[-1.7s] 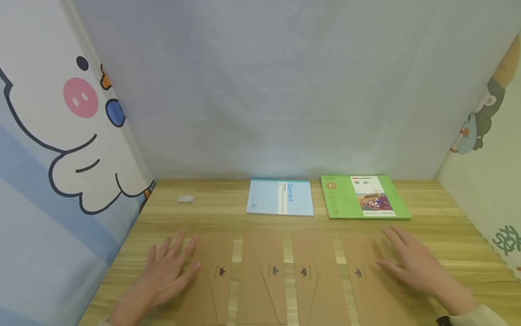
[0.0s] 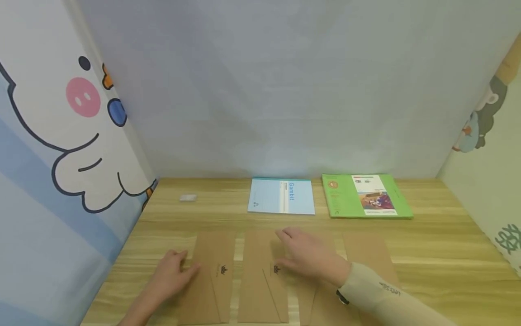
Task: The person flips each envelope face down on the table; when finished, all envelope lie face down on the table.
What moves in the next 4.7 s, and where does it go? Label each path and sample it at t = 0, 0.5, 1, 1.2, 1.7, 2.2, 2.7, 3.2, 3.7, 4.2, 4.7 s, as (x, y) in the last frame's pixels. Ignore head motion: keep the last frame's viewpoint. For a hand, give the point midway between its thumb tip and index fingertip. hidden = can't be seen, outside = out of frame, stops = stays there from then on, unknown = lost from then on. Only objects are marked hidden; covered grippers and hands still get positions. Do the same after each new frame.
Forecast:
right hand: (272, 242) (253, 249) (238, 259) (234, 264) (233, 267) stops

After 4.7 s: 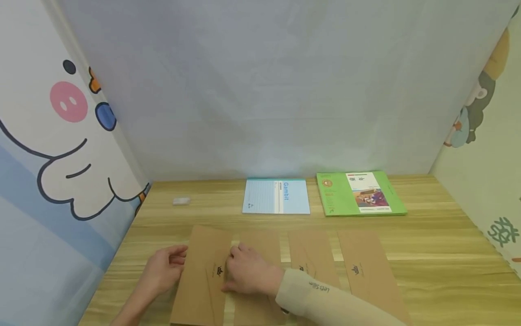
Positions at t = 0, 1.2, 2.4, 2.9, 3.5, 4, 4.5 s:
left hand: (186, 252) (195, 245) (205, 251) (211, 253) (207, 255) (207, 254) (198, 253)
right hand: (227, 273) (213, 263) (205, 258) (205, 257) (208, 255) (209, 257) (216, 263)

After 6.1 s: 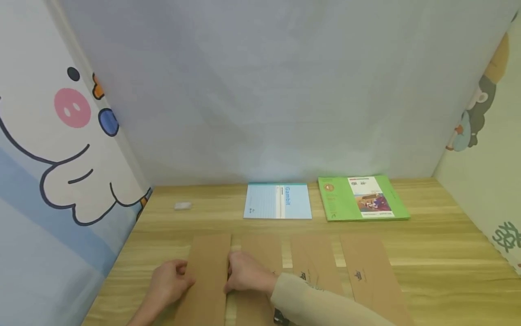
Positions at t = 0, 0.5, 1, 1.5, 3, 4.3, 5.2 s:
left hand: (192, 265) (193, 266) (195, 265) (210, 265) (239, 277) (243, 267) (243, 265)
right hand: (227, 275) (228, 277) (228, 274) (245, 262) (283, 277) stops

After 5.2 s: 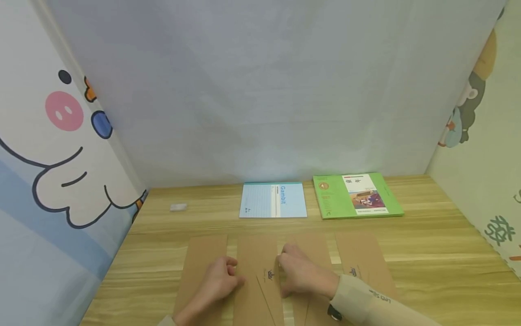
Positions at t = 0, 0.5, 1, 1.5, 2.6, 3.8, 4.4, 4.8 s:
left hand: (239, 264) (239, 266) (239, 271) (239, 272) (237, 273) (239, 275) (240, 274) (245, 269)
right hand: (278, 275) (277, 274) (274, 274) (275, 274) (276, 273) (273, 256) stops

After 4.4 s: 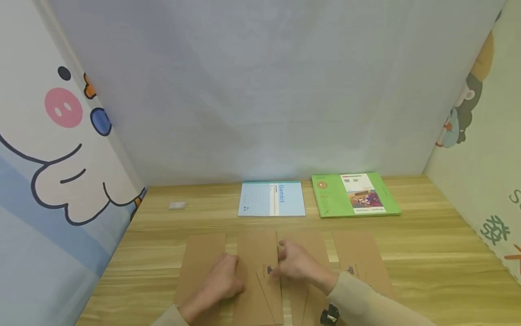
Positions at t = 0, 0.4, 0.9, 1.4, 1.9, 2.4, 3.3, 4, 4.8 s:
brown kraft paper envelope: (258, 275) (259, 274) (258, 272) (257, 271) (256, 269) (256, 266) (258, 262) stops
left hand: (238, 272) (243, 267) (251, 261) (253, 258) (255, 251) (254, 249) (255, 242) (251, 240) (245, 242)
right hand: (272, 253) (273, 252) (271, 247) (267, 243) (262, 249) (256, 253) (257, 249) (257, 253) (262, 257)

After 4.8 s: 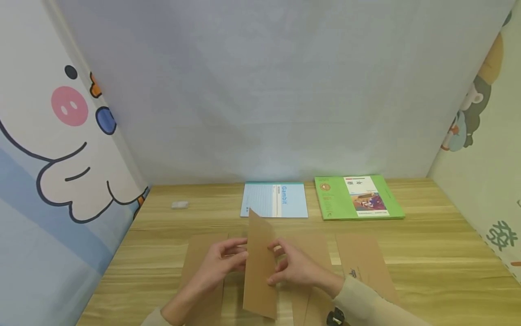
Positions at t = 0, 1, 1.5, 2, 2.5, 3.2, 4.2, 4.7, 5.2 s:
brown kraft paper envelope: (260, 264) (258, 271) (259, 272) (259, 274) stops
left hand: (247, 243) (237, 259) (237, 263) (237, 264) (238, 263) (262, 261) (286, 277) stops
right hand: (264, 258) (269, 261) (269, 262) (270, 263) (271, 263) (285, 257) (319, 258) (324, 268) (323, 270)

